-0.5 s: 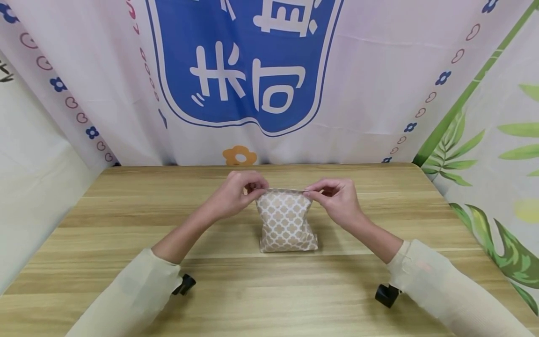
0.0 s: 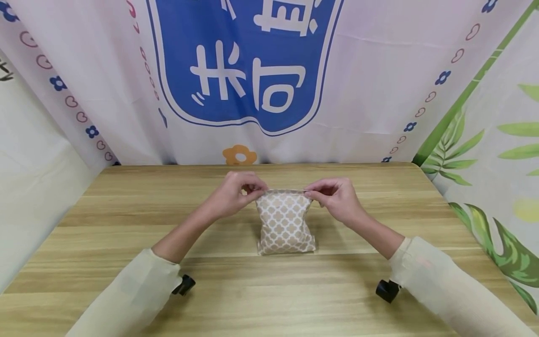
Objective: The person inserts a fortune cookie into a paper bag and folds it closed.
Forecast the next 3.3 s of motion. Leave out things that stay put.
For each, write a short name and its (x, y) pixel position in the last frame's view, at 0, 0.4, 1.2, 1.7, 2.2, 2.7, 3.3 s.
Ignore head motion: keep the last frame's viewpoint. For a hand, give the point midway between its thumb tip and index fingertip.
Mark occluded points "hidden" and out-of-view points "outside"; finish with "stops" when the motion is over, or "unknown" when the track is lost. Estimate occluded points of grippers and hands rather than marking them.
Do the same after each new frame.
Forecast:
beige and white patterned paper bag: (285, 224) (285, 227) (284, 232) (284, 237) stops
left hand: (259, 192) (258, 196) (254, 200) (256, 206) stops
right hand: (298, 192) (298, 195) (297, 201) (297, 206) stops

